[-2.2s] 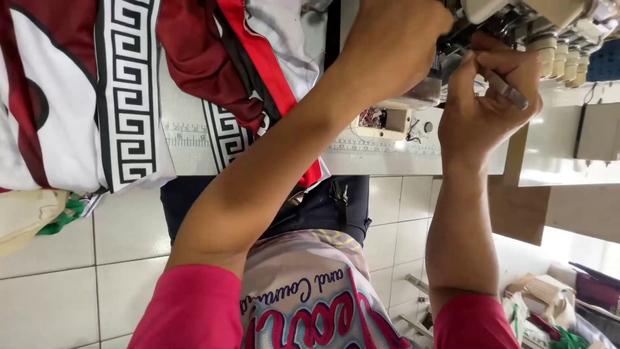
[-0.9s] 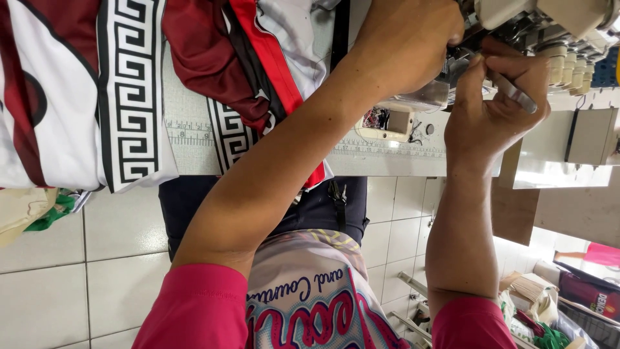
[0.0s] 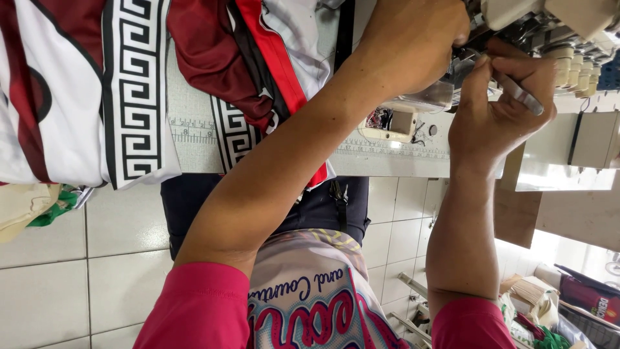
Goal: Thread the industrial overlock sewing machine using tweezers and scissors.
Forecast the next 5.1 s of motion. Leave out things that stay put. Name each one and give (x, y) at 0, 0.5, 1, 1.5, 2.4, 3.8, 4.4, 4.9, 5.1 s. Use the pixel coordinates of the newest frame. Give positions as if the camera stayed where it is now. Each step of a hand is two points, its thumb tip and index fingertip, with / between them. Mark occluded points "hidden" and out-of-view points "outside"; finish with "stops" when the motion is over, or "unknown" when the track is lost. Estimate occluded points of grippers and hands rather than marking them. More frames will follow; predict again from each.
metal tweezers: (518, 93) (512, 85) (510, 83) (512, 85) (510, 85) (508, 85) stops
left hand: (423, 42)/(432, 56) (440, 34)/(455, 49) (440, 33)/(453, 49) (442, 33)/(459, 43) (436, 36)/(451, 52) (431, 39)/(454, 51) (432, 39)/(451, 49) (436, 25)/(452, 13) (424, 21)/(447, 13)

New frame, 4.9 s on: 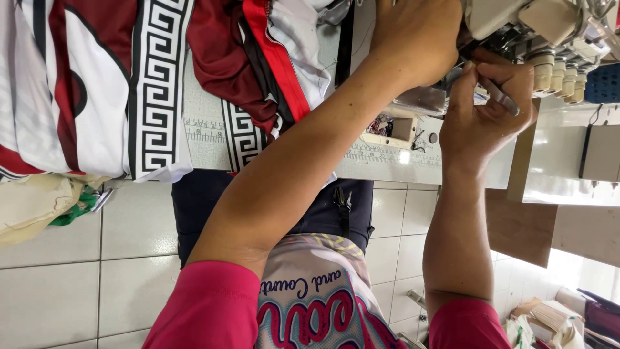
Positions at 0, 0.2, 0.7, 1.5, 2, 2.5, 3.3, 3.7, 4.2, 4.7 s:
metal tweezers: (497, 94) (497, 98) (538, 149) (505, 165) (446, 135) hidden hidden hidden hidden hidden
black tailor's scissors: hidden hidden hidden (461, 121) (461, 121) (454, 139) (366, 190) (355, 193) (356, 181) (443, 157)
left hand: (434, 42)/(448, 31) (423, 39)/(444, 32) (472, 120)/(485, 53) (404, 118)/(402, 116) (396, 101)/(391, 99) (429, 139)/(424, 135) (351, 108)/(353, 110) (364, 126)/(366, 118) (369, 132)/(370, 123) (372, 124)/(372, 118)
right hand: (472, 65)/(477, 73) (476, 64)/(479, 79) (508, 110)/(532, 131) (512, 153)/(502, 156) (431, 139)/(442, 149) (428, 160)/(437, 175) (340, 224)/(352, 217) (330, 232)/(348, 217) (332, 216)/(349, 211) (422, 173)/(423, 197)

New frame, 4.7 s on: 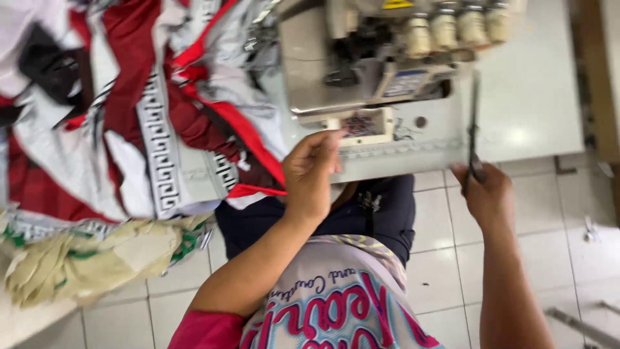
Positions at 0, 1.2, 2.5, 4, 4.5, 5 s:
metal tweezers: hidden (386, 208) (416, 151) (452, 111) (429, 72) (438, 63)
black tailor's scissors: (474, 141) (502, 109) (502, 109) hidden hidden hidden
left hand: (334, 140)/(338, 133) (327, 146)/(328, 147) (365, 119)/(379, 111) (339, 128)/(347, 115) (390, 54)/(396, 64) (388, 49)/(388, 67)
right hand: (455, 164)/(467, 190) (354, 208)/(354, 180) (392, 133)/(414, 146) (421, 80)/(444, 93) (399, 46)/(407, 63) (409, 41)/(412, 58)

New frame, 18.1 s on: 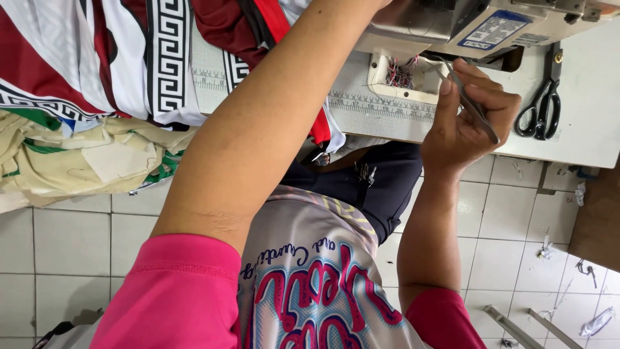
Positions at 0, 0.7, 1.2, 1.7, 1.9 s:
metal tweezers: (470, 103) (605, 144) (521, 154) (515, 159) (574, 124)
right hand: (453, 82)/(470, 94) outside/(617, 125) (473, 129)/(488, 112) (485, 137)/(486, 141) (547, 125)/(556, 129)

